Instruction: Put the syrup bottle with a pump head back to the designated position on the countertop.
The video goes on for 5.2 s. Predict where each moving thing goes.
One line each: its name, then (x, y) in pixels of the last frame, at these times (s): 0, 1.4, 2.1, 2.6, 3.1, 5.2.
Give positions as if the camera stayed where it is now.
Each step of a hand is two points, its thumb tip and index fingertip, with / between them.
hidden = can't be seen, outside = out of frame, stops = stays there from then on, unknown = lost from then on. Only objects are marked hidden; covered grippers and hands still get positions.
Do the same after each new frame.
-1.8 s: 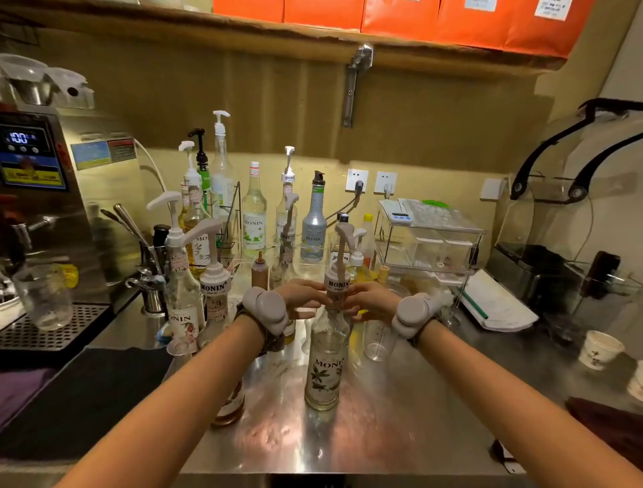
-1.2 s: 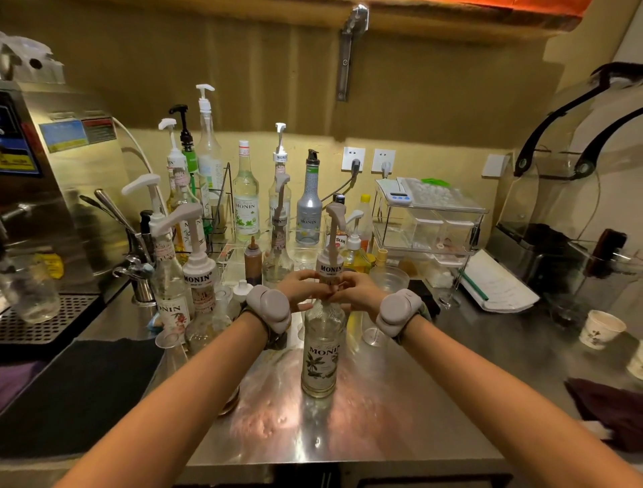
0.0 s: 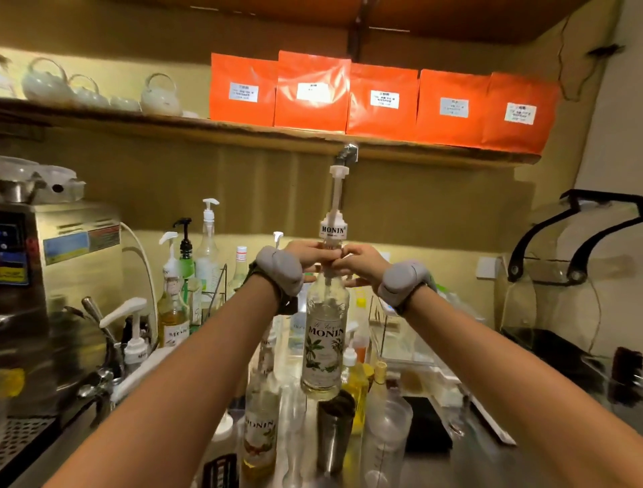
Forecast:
Monin pump bottle with green leaf label: (325, 327) (302, 307) (298, 336) (299, 345) (302, 347) (312, 332)
left hand: (341, 256)/(337, 251) (295, 270)/(304, 267) (287, 300)/(295, 298) (289, 311)/(299, 307) (297, 305)/(301, 307) unknown
right hand: (331, 267)/(332, 261) (296, 273)/(305, 269) (293, 303)/(300, 304) (295, 321)/(299, 314) (298, 322)/(304, 318) (365, 352)/(364, 347)

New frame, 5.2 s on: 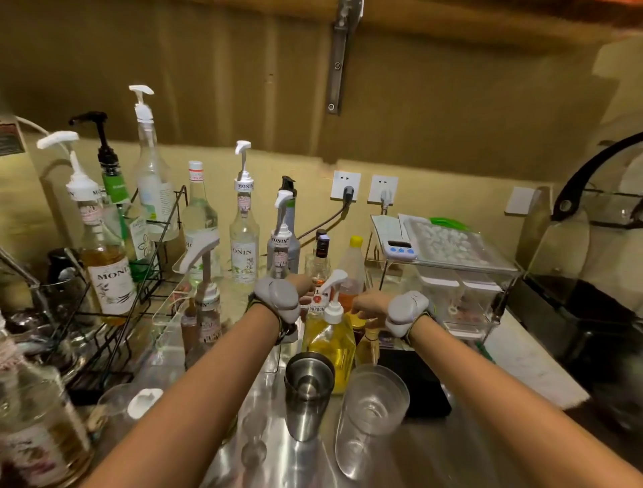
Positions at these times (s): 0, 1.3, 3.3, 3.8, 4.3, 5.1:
square pump bottle of yellow syrup: (330, 342) (321, 326) (322, 308) stops
metal measuring cup: (307, 394) (307, 394) (308, 396) (309, 390) (306, 365) (301, 344)
right hand: (353, 308)/(353, 299) (345, 310)/(344, 310) (333, 370)/(334, 376) (334, 372)/(334, 380) (332, 349)/(333, 354) (323, 324)/(324, 332)

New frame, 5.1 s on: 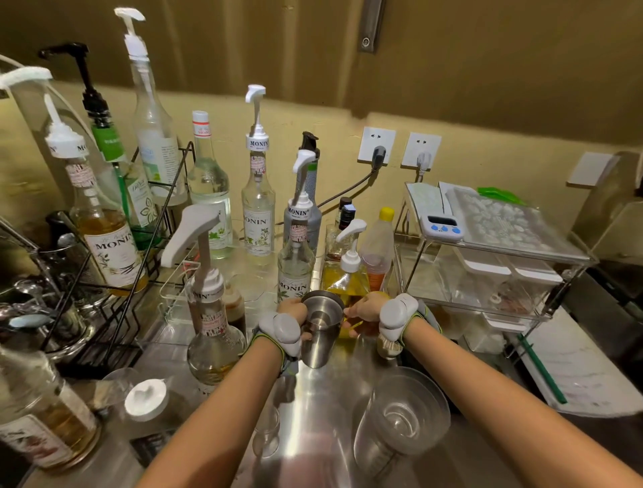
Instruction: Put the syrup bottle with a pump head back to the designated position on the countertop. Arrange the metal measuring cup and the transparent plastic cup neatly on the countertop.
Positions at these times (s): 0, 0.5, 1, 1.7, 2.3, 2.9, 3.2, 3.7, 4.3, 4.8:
transparent plastic cup: (399, 423) (399, 423) (399, 423) (379, 401) (371, 364) (366, 337) (364, 334) stops
left hand: (299, 314)/(313, 305) (312, 311)/(302, 311) (341, 350)/(327, 348) (364, 390)/(365, 384) (351, 338)/(364, 336) (349, 320)/(361, 314) (355, 312)/(360, 308) (357, 308)/(358, 312) (327, 331)/(330, 346) (235, 339)/(225, 353)
right hand: (345, 310)/(346, 319) (350, 307)/(354, 316) (380, 341)/(389, 349) (385, 371)/(399, 367) (379, 336)/(394, 328) (380, 311)/(389, 307) (371, 306)/(390, 298) (377, 292)/(398, 284) (343, 309)/(341, 318) (254, 334)/(261, 320)

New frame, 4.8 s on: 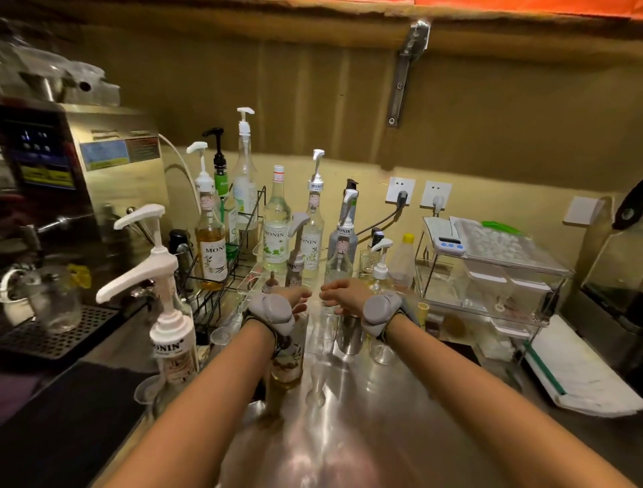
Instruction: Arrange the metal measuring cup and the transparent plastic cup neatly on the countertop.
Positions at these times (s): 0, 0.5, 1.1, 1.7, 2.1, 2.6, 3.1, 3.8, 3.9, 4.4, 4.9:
Monin pump bottle with hazelnut label: (288, 342) (289, 338) (292, 333) (306, 280) (310, 236) (311, 220) (302, 246) (300, 268) (301, 270) (302, 274) (300, 268)
left hand: (311, 296)/(308, 298) (301, 287)/(297, 281) (309, 282)/(301, 275) (322, 212)/(318, 213) (326, 168)/(324, 164) (323, 160)/(318, 156) (312, 196)/(307, 193) (309, 227)/(305, 224) (309, 230)/(305, 226) (310, 238)/(306, 237) (310, 235)/(296, 232)
right hand: (321, 296)/(323, 293) (297, 298)/(295, 291) (302, 295)/(306, 287) (312, 228)/(316, 224) (315, 184)/(310, 182) (316, 172)/(312, 165) (311, 204)/(305, 198) (306, 238)/(305, 230) (305, 240)/(305, 232) (306, 248)/(307, 241) (303, 248)/(303, 249)

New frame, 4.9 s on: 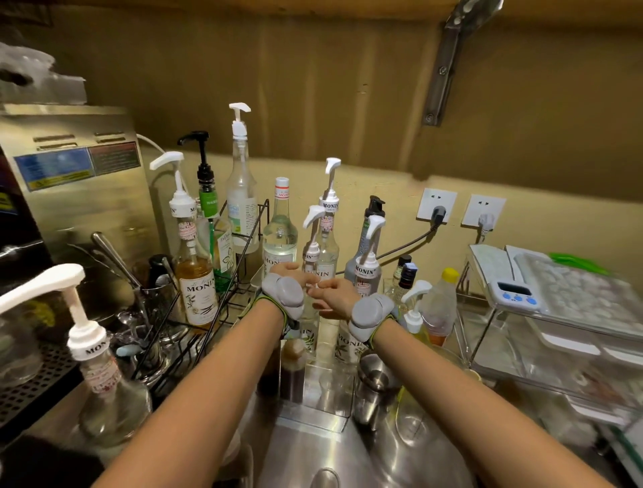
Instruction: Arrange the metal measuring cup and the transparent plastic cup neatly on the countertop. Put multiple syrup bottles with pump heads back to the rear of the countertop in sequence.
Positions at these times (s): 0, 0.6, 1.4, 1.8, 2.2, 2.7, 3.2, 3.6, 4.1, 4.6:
Monin pump bottle with brown picture label: outside outside outside outside outside outside outside (128, 390) (203, 296) (242, 276)
left hand: (317, 278)/(300, 269) (339, 314)/(326, 305) outside/(255, 486) outside outside outside (16, 403)/(81, 381) (133, 266)/(104, 276) (214, 202)/(224, 190) (254, 208)/(255, 197)
right hand: (307, 295)/(308, 295) (330, 337)/(319, 336) outside/(256, 487) outside outside outside (113, 368)/(148, 338) (172, 270)/(186, 251) (226, 215)/(232, 202) (262, 216)/(261, 211)

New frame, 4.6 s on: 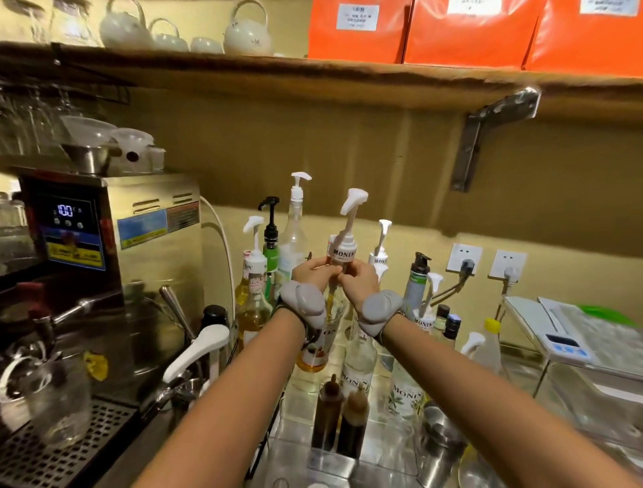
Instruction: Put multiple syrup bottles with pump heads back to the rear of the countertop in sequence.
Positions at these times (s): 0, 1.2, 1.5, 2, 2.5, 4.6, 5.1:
Monin pump bottle with brown picture label: (321, 330) (314, 359) (314, 360) (316, 361) (299, 354) stops
Monin pump bottle with pink fruit label: outside outside outside outside outside outside (202, 414)
left hand: (339, 267)/(333, 256) (322, 318)/(314, 309) (320, 319)/(311, 309) (327, 318)/(318, 312) (333, 344)/(334, 353) (216, 412)/(208, 404) (234, 321)/(212, 320)
right hand: (339, 274)/(335, 268) (319, 316)/(319, 313) (313, 316)/(316, 314) (317, 314)/(327, 317) (321, 333)/(338, 330) (216, 402)/(235, 387) (229, 324)/(238, 317)

